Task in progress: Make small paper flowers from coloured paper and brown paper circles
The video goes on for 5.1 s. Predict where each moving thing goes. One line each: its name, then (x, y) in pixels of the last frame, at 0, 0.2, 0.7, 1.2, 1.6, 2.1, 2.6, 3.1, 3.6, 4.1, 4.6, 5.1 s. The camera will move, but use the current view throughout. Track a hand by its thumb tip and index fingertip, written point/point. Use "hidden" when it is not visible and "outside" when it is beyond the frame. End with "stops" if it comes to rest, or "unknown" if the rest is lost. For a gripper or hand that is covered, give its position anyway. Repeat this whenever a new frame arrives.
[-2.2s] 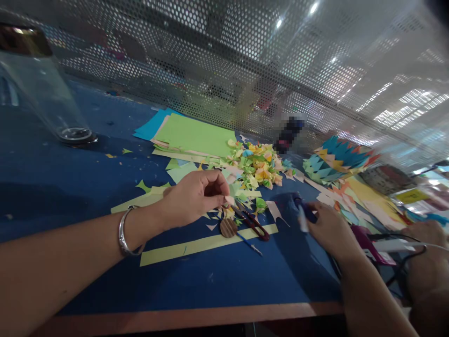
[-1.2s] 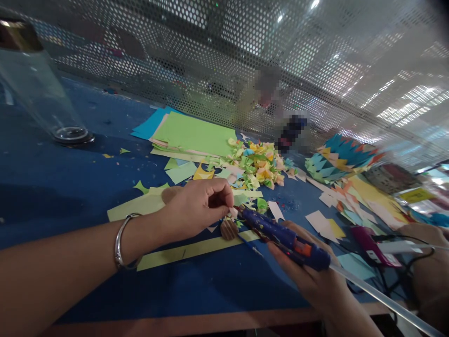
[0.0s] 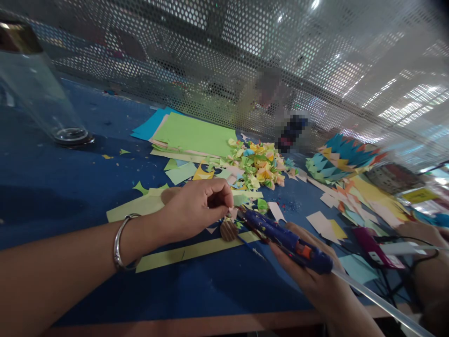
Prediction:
blue hot glue gun: (288, 242) (289, 242) (313, 206) (306, 202) (309, 212) (315, 233) stops
small green and pink paper petal: (233, 213) (233, 213) (232, 202) (227, 200) (233, 205) (234, 207) (238, 206) (242, 203) (241, 205) (241, 206) (242, 204) (247, 204)
left hand: (229, 208)/(229, 209) (229, 208)/(229, 210) (235, 203)/(227, 192) (231, 202)/(232, 200) (232, 206)/(234, 202) (238, 214)/(241, 204) (237, 211)/(236, 211) (243, 208)/(241, 205) (246, 204)/(246, 199) (246, 203)/(245, 198) (248, 212)/(248, 198) (251, 216)/(253, 195)
right hand: (274, 244)/(281, 253) (275, 245)/(280, 250) (305, 215)/(314, 217) (300, 204)/(308, 203) (253, 216)/(254, 203) (245, 209)/(244, 209) (245, 212)/(246, 214) (249, 209)/(249, 212) (242, 213)/(245, 211) (242, 216)/(243, 208) (245, 213)/(245, 209) (249, 211)/(251, 213)

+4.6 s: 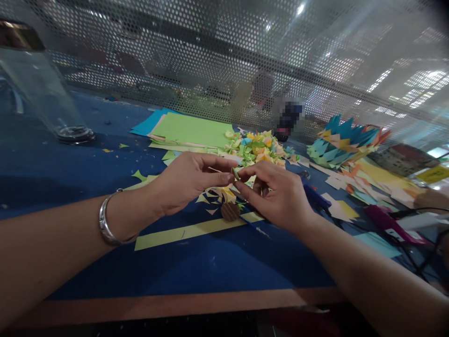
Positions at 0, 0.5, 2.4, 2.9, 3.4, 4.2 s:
blue hot glue gun: (315, 198) (315, 198) (308, 184) (320, 181) (333, 177) (294, 213)
small green and pink paper petal: (236, 174) (240, 173) (227, 167) (231, 168) (229, 173) (232, 186)
left hand: (240, 178)/(241, 168) (243, 179)/(246, 165) (230, 171)/(223, 161) (226, 171)/(222, 164) (227, 175)/(224, 168) (227, 183)/(229, 183)
right hand: (239, 184)/(240, 180) (243, 180)/(246, 183) (302, 192)/(309, 187) (316, 187)/(322, 197) (327, 183)/(329, 197) (279, 236)/(286, 242)

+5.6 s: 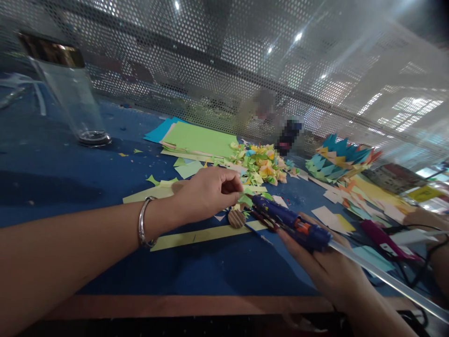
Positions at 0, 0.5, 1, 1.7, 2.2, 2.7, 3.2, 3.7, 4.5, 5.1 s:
blue hot glue gun: (291, 221) (318, 194) (316, 197) (313, 202) stops
small green and pink paper petal: (245, 199) (247, 196) (246, 186) (242, 177) (243, 186) (251, 178) (246, 183) (220, 218) (227, 215) (227, 215)
left hand: (239, 196)/(240, 198) (241, 190)/(244, 193) (240, 182)/(239, 182) (242, 174)/(237, 177) (246, 187)/(241, 189) (237, 174)/(236, 165) (220, 163)/(227, 140) (212, 161)/(223, 147) (220, 188)/(218, 182) (228, 189)/(219, 180)
right hand: (282, 233)/(282, 232) (309, 202)/(317, 205) unknown

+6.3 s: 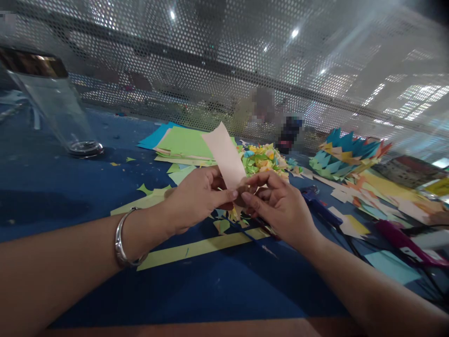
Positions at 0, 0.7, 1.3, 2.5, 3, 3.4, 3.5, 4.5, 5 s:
brown cardboard circle: (242, 196) (238, 194) (241, 194) (228, 182) (224, 176) (221, 173) (221, 171) (229, 174) (232, 177)
pale pink paper strip: (226, 159) (214, 158) (210, 170) (222, 158) (217, 160) (212, 159) (212, 159) (195, 146) (198, 151)
dark red thread snips: (262, 222) (262, 222) (262, 222) (262, 222) (258, 218) (261, 193) (266, 191) (247, 180) (244, 179)
left hand: (245, 194)/(249, 183) (237, 184)/(250, 190) (252, 192)/(256, 192) (239, 178)/(239, 177) (232, 173)/(234, 173) (229, 170)/(231, 167) (228, 169)/(230, 166) (237, 171)/(233, 173) (241, 172)/(240, 173)
right hand: (244, 196)/(246, 187) (241, 205)/(243, 186) (243, 205)/(244, 186) (289, 202)/(292, 203) (263, 225)/(264, 221) (264, 201)/(270, 206) (266, 190)/(271, 198) (251, 177)/(248, 195) (252, 178)/(248, 196)

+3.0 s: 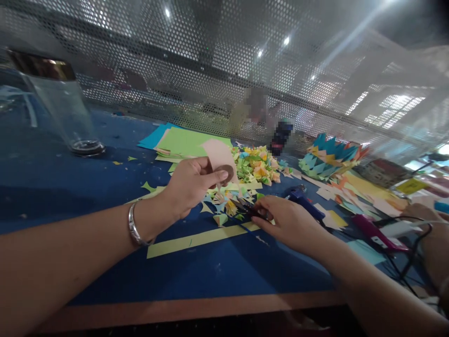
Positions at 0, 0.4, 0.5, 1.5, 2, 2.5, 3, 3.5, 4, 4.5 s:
brown cardboard circle: (224, 174) (221, 171) (221, 170) (228, 172) (231, 174) (229, 172) (233, 174) (234, 176) (233, 179) (230, 176)
pale pink paper strip: (220, 159) (217, 160) (217, 159) (201, 149) (204, 154) (212, 151) (222, 155) (228, 158) stops
dark red thread snips: (253, 210) (258, 189) (262, 187) (244, 179) (243, 179) (245, 177) (246, 177) (247, 178) stops
left hand: (231, 171)/(232, 171) (228, 169)/(229, 166) (227, 168)/(228, 165) (235, 169)/(232, 171) (239, 170)/(238, 171) (237, 169)/(235, 167) (241, 171)/(240, 167) (241, 173)/(243, 171) (242, 177)/(242, 176) (238, 174)/(239, 172)
right hand: (257, 218)/(258, 215) (257, 196)/(263, 201) (260, 186)/(264, 194) (247, 175)/(245, 191) (248, 175)/(244, 191) (248, 175)/(246, 192) (251, 175)/(250, 194) (251, 177)/(254, 197) (252, 181)/(256, 200) (252, 181)/(257, 200)

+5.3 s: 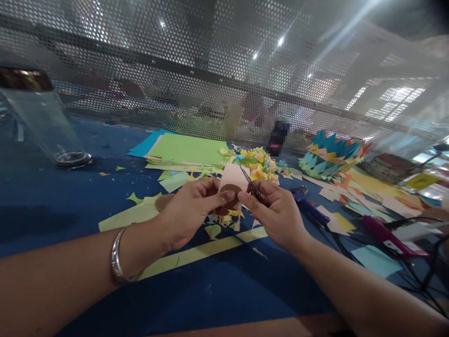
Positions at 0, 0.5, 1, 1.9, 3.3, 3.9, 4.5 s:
brown cardboard circle: (230, 196) (224, 191) (215, 180) (218, 183) (229, 197) stops
pale pink paper strip: (234, 178) (230, 172) (218, 160) (220, 168) (235, 177) (236, 174) (243, 172)
dark red thread snips: (253, 186) (252, 187) (236, 195) (237, 192) (240, 192) (240, 192) (241, 196)
left hand: (242, 194)/(238, 194) (233, 188)/(229, 192) (223, 177)/(221, 178) (228, 179)/(227, 183) (238, 194)/(237, 195) (239, 195)/(240, 198) (237, 197)/(238, 200)
right hand: (239, 194)/(244, 200) (241, 195)/(244, 196) (239, 195)/(241, 213) (241, 192)/(245, 213) (244, 194)/(255, 216) stops

